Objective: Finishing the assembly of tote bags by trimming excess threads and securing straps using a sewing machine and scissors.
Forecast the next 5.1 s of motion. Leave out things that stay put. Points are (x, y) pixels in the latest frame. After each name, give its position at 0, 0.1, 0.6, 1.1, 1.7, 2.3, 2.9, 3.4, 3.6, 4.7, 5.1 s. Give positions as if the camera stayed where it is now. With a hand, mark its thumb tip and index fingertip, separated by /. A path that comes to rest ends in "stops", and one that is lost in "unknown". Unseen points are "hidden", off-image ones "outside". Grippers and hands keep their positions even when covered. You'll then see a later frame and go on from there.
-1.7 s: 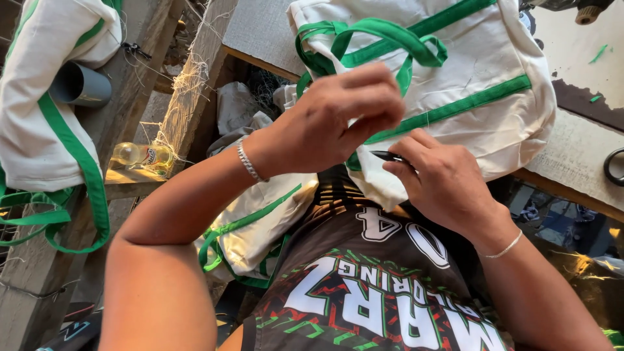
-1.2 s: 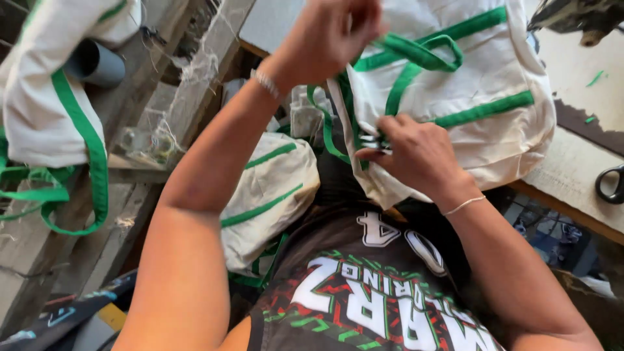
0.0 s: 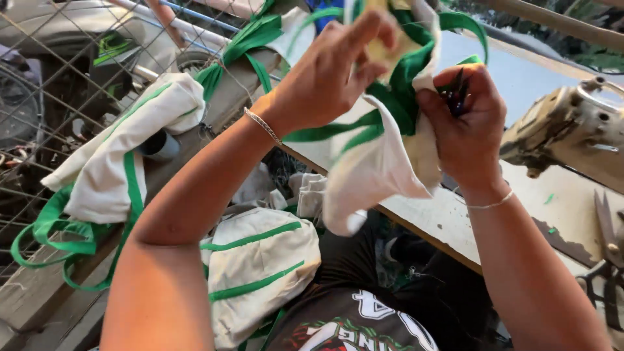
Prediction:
white tote bag with green straps: (382, 117) (377, 120) (362, 142) (354, 156) (368, 171) (385, 178) (367, 132) (371, 127) (383, 138) (394, 159) (376, 168)
blue and black thread snips: (457, 95) (452, 119) (405, 182) (378, 183) (405, 169) (417, 188) (422, 142) (516, 128) (474, 121) (392, 199) (468, 203)
left hand: (383, 74)/(383, 62) (379, 111)/(376, 103) (385, 152)/(394, 147) (399, 140)/(402, 142) (408, 139)/(408, 141) (407, 133)/(405, 133) (381, 209)/(370, 194) (361, 73)/(383, 57) (349, 111)/(367, 112) (367, 187)/(376, 177) (311, 200)/(310, 178)
right hand: (424, 96)/(438, 92) (424, 120)/(436, 116) (393, 175)/(393, 162) (383, 169)/(382, 165) (392, 162)/(400, 143) (428, 173)/(407, 170) (391, 148)/(394, 153) (469, 110)/(469, 125) (436, 120)/(438, 127) (377, 183)/(377, 186) (460, 193)/(459, 195)

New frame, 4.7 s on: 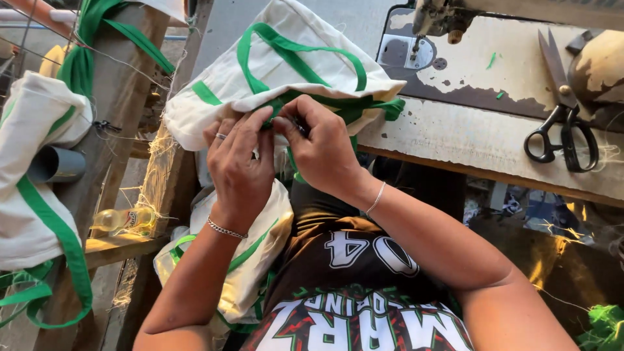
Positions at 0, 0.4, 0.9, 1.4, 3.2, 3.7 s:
white tote bag with green straps: (283, 78) (279, 97) (243, 113) (266, 101) (468, 220) (417, 190)
blue and black thread snips: (301, 125) (396, 97) (376, 109) (377, 82) hidden hidden
left hand: (268, 122)/(269, 108) (218, 159)/(201, 137) (214, 165)/(181, 134) (213, 137)/(189, 122) (301, 154)/(305, 155) (340, 175)/(321, 155)
right hand: (278, 114)/(280, 117) (386, 89)/(385, 92) (361, 109)/(376, 96) (358, 78)/(372, 81) outside (509, 200)/(571, 201)

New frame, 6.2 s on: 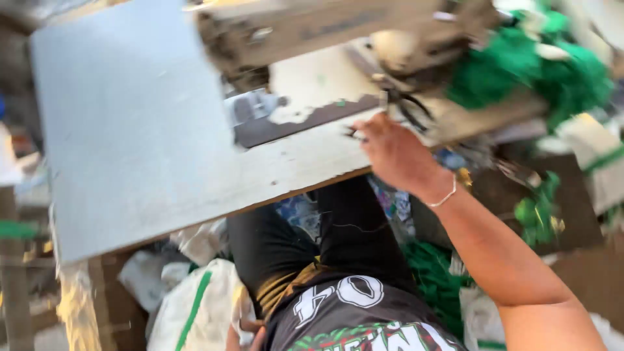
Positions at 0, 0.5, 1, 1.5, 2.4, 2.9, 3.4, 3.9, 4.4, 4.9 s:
blue and black thread snips: (357, 133) (335, 96) stops
white tote bag with green straps: (200, 307) outside outside (82, 176) (132, 147) (67, 221) (144, 158) (158, 154) (158, 161) (155, 170)
left hand: (264, 329)/(257, 324) (211, 346)/(210, 340) outside outside (57, 233)/(58, 234) (10, 246)/outside (120, 196)/(90, 156) (172, 193)/(160, 160) (186, 209)/(177, 179) (185, 221)/(176, 197)
right hand: (367, 143)/(355, 128) (285, 109)/(280, 92) (290, 118)/(284, 113) (196, 174)/(183, 171) (132, 202)/(120, 200) outside/(6, 213) (152, 190)/(164, 161) (287, 167)/(295, 184) (276, 160)/(277, 167) (230, 189)/(228, 180)

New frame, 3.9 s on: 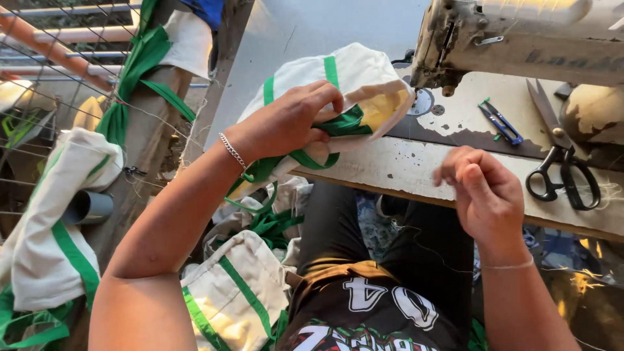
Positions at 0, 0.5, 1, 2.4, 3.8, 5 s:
white tote bag with green straps: (327, 107) (322, 113) (317, 119) (306, 122) (358, 142) (354, 137)
left hand: (328, 143)/(338, 113) (329, 160)/(339, 134) (323, 170)/(332, 147) (338, 162)/(336, 159) (412, 98)/(405, 98) (411, 94)/(402, 98)
right hand: (450, 166)/(446, 185) (436, 156)/(435, 162) (378, 162)/(381, 154) (340, 159)/(343, 159) (421, 105)/(421, 108) (425, 97)/(421, 103)

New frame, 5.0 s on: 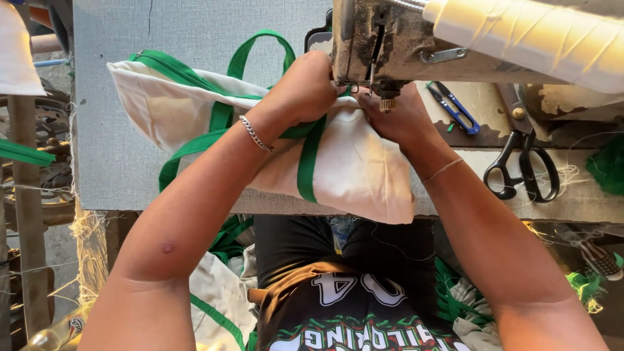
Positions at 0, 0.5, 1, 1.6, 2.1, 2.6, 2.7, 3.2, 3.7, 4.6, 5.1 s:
white tote bag with green straps: (283, 146) (288, 142) (278, 146) (281, 139) (284, 136) (264, 133) (261, 133) (264, 158) (273, 209) (274, 195) (298, 214)
left hand: (341, 86)/(331, 94) (361, 88)/(365, 90) (362, 98)/(375, 73) (357, 95)/(376, 67) (372, 81)/(371, 75) (362, 123)/(330, 104) (363, 131)/(339, 106) (330, 201)/(317, 189) (319, 291)/(277, 265) (319, 225)/(301, 228) (329, 184)/(342, 173)
right hand: (359, 89)/(356, 96) (371, 114)/(359, 99) (380, 98)/(388, 111) (349, 97)/(369, 93) (348, 101)/(371, 92) (360, 97)/(370, 86) (356, 94)/(367, 85) (364, 179)/(366, 192) (343, 233)/(346, 240) (353, 241)/(353, 252) (372, 240)/(372, 251)

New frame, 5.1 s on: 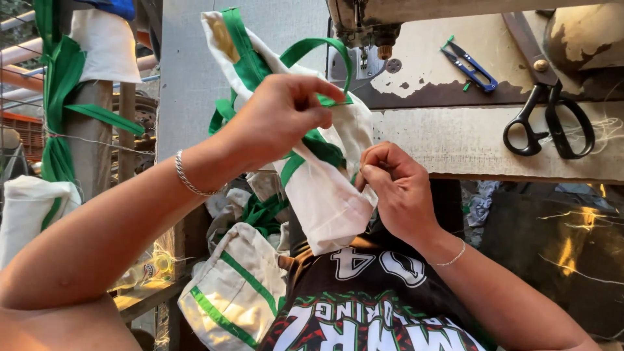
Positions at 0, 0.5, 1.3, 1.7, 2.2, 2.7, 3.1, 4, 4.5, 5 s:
white tote bag with green straps: (302, 141) (308, 137) (310, 137) (327, 137) (312, 136) (273, 135) (266, 142) (272, 143) stops
left hand: (328, 115)/(341, 108) (344, 89)/(344, 74) (327, 110)/(335, 104) (346, 107)/(340, 112) (329, 127)/(319, 137) (297, 146)/(306, 153) (286, 122)/(299, 131) (293, 124)/(301, 123) (290, 135)/(291, 132) (293, 149)/(292, 150)
right hand: (368, 169)/(367, 177) (378, 164)/(378, 171) (385, 147)/(385, 157) (398, 137)/(400, 142) (356, 180)/(354, 185) (325, 158)/(326, 163) (306, 132)/(306, 139) (303, 119)/(292, 116) (320, 112)/(315, 122) (333, 103)/(330, 112)

